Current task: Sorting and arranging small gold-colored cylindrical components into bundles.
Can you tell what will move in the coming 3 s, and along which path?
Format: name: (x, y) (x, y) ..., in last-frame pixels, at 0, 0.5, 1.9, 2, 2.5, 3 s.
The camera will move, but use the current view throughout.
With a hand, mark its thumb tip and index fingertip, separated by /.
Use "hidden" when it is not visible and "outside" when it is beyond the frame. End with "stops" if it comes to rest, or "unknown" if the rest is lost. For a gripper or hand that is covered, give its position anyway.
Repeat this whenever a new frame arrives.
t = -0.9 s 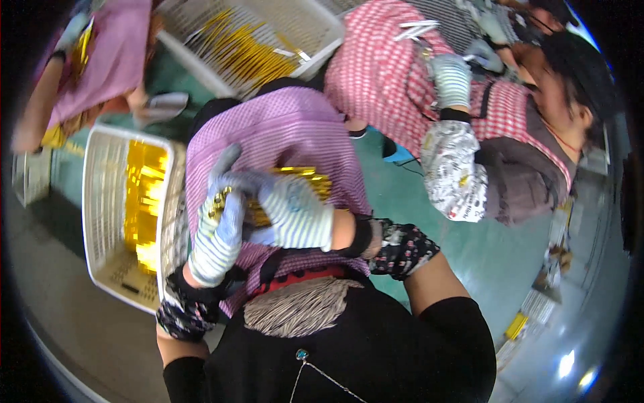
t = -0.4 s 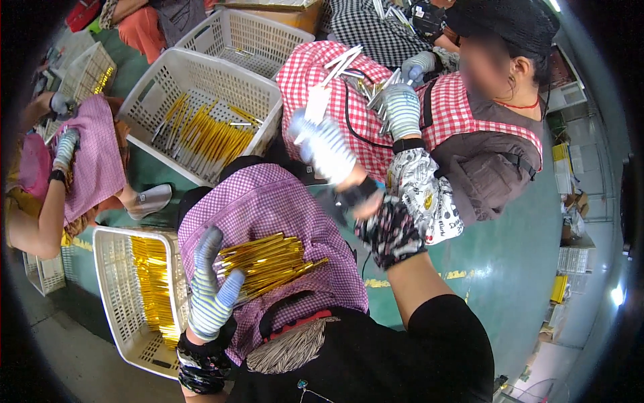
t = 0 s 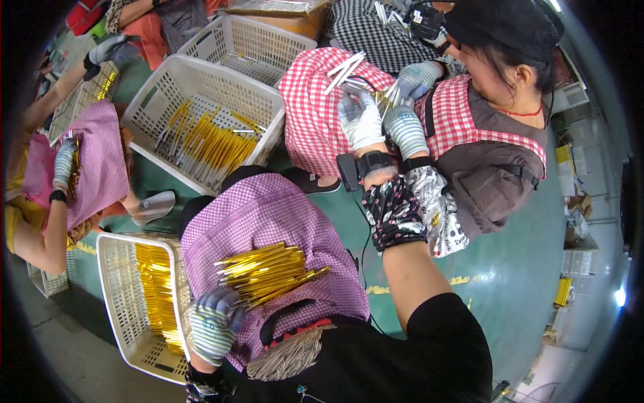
bunch of white-tipped sticks: (368, 96) (396, 100) hidden hidden hidden hidden
gold tube with white tip: hidden hidden (282, 275) (262, 272) hidden hidden
thin gold tube: hidden hidden (234, 305) (255, 305) stops
left hand: (239, 314)/(234, 295) (248, 310)/(247, 297) (239, 319)/(236, 312) (244, 315)/(239, 303) (249, 311)/(244, 302) (250, 318)/(247, 302)
right hand: (362, 92)/(354, 91) (294, 176)/(280, 171) (290, 279)/(289, 266) (283, 272)/(269, 258) (277, 288)/(264, 277) (266, 302)/(274, 293)

